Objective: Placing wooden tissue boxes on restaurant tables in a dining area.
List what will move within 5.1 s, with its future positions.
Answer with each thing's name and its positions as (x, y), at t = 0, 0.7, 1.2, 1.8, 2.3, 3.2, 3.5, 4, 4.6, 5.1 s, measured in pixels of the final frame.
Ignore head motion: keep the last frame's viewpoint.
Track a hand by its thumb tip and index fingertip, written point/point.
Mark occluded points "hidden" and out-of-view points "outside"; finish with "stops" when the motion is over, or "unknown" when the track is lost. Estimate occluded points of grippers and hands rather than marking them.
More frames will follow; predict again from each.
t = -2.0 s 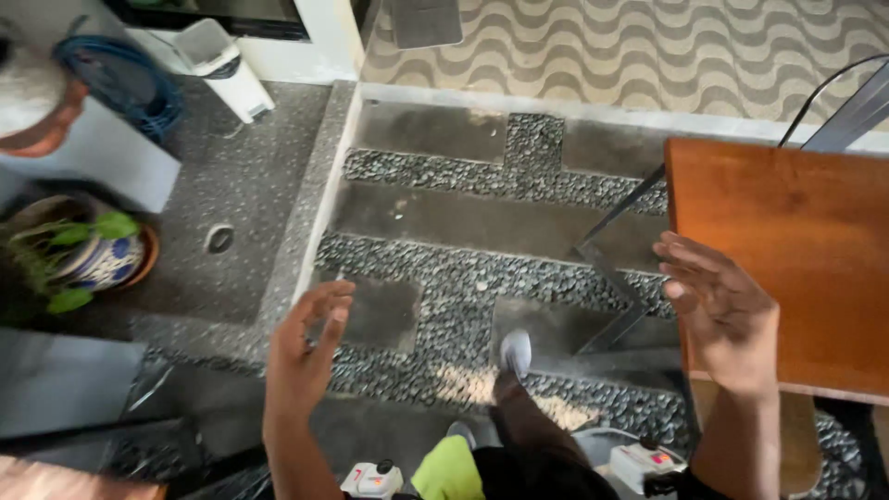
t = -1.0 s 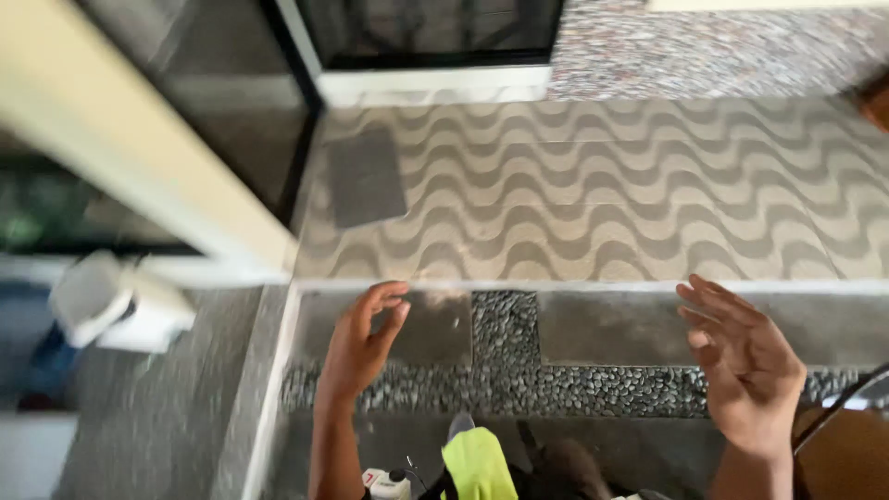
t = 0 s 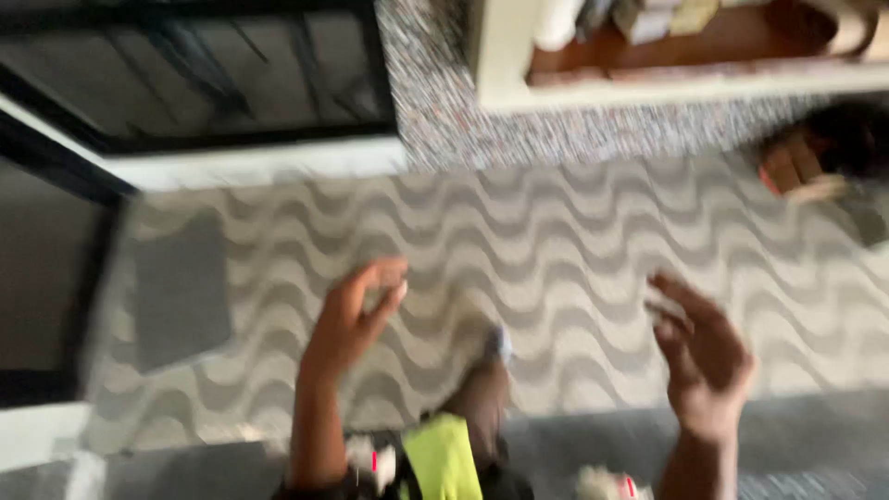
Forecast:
tissue box with wooden lid: hidden outside outside outside (697, 5) outside outside (805, 65) (761, 238) (440, 446)
left hand: (401, 289)/(400, 267) (568, 8)/outside outside (695, 13)/outside (726, 23)/(693, 2) (737, 20)/outside outside (838, 108)/(713, 107) (835, 279)/(672, 321) (545, 441)/outside
right hand: (665, 320)/(675, 283) outside outside outside (702, 10)/(696, 12) outside outside (853, 75)/(724, 24) (792, 209)/(640, 193) (500, 346)/(311, 394)

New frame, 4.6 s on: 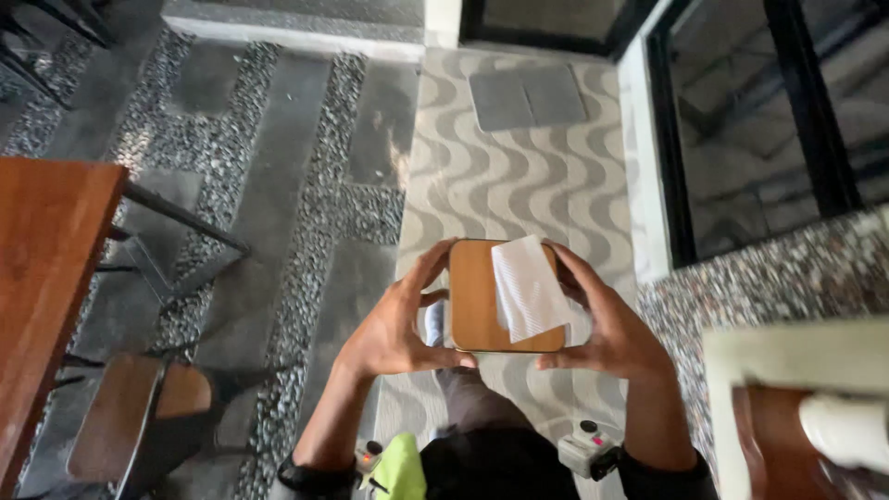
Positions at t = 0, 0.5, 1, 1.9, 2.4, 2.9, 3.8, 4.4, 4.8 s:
tissue box with wooden lid: (507, 296) (395, 77) outside outside outside outside outside outside outside
left hand: (474, 366)/(451, 238) (388, 146)/(334, 60) (249, 13)/outside outside outside outside outside outside outside
right hand: (538, 370)/(550, 244) (443, 132)/(427, 39) outside outside outside outside outside outside outside

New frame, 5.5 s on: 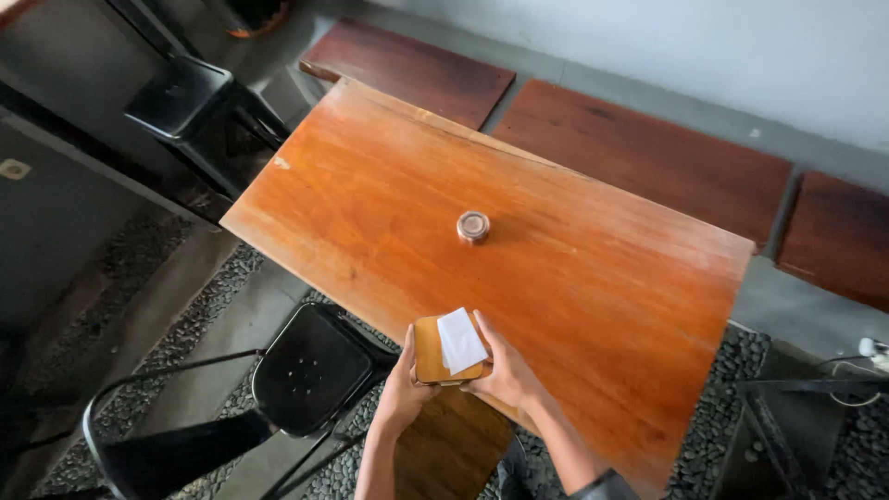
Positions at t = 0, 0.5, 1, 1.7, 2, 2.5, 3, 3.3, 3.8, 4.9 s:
tissue box with wooden lid: (449, 349) (426, 324) (407, 290) (441, 232) (423, 247) (423, 247) hidden hidden hidden hidden
left hand: (440, 389)/(414, 326) (427, 355)/(394, 339) (416, 309)/(380, 314) (440, 262)/(412, 261) (505, 318)/(496, 295) outside outside outside unknown
right hand: (460, 391)/(479, 311) (444, 354)/(456, 328) (501, 370)/(495, 347) (595, 363)/(584, 342) (632, 390)/(620, 353) outside outside unknown

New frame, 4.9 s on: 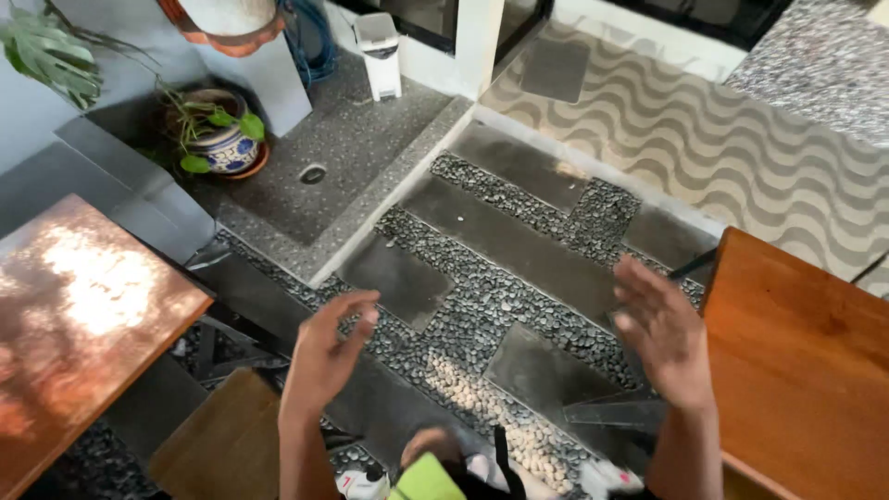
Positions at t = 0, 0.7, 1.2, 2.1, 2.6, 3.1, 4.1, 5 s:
left hand: (372, 314)/(372, 293) (528, 88)/(530, 78) (627, 11)/outside outside outside outside outside outside
right hand: (616, 320)/(629, 269) (675, 99)/(698, 66) (757, 15)/outside outside outside outside outside outside

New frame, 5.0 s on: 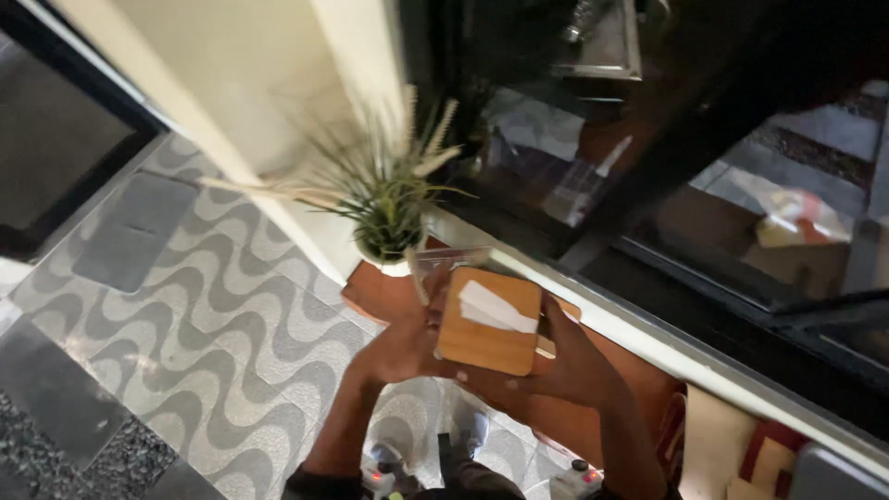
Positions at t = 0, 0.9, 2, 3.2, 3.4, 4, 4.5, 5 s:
tissue box with wooden lid: (489, 321) outside outside outside outside outside hidden hidden
left hand: (469, 378)/(453, 262) outside outside outside outside outside unknown
right hand: (506, 386)/(527, 283) outside outside outside outside outside unknown

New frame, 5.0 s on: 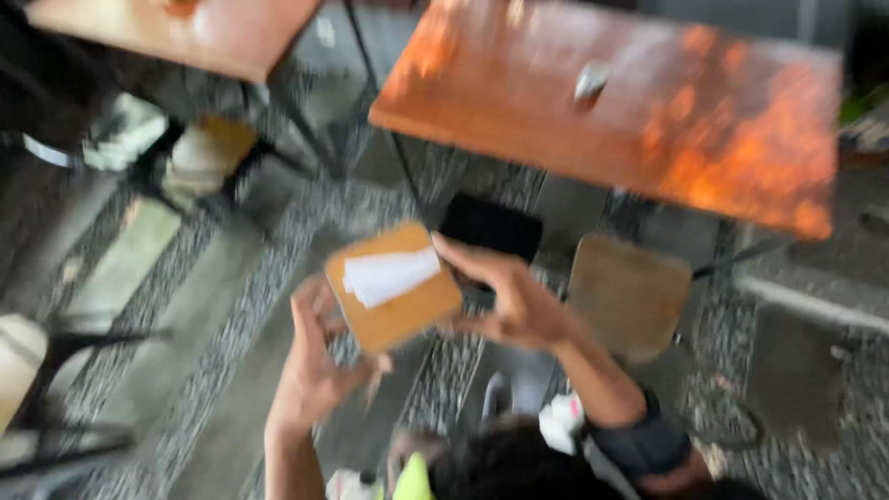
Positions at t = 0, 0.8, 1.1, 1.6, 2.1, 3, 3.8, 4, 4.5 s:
tissue box with wooden lid: (393, 286) (19, 76) outside outside outside outside outside stops
left hand: (389, 359)/(321, 276) (181, 193)/(156, 102) (146, 155)/(140, 71) (111, 85)/(120, 6) (213, 46)/outside (410, 83)/(416, 34) (418, 93)/(419, 43) (364, 56)/(373, 19) outside
right hand: (439, 330)/(435, 231) (226, 175)/(252, 97) (201, 147)/(228, 77) (156, 82)/(195, 30) (230, 40)/(278, 6) (439, 55)/(459, 66) (451, 75)/(480, 79) (399, 44)/(432, 49) outside

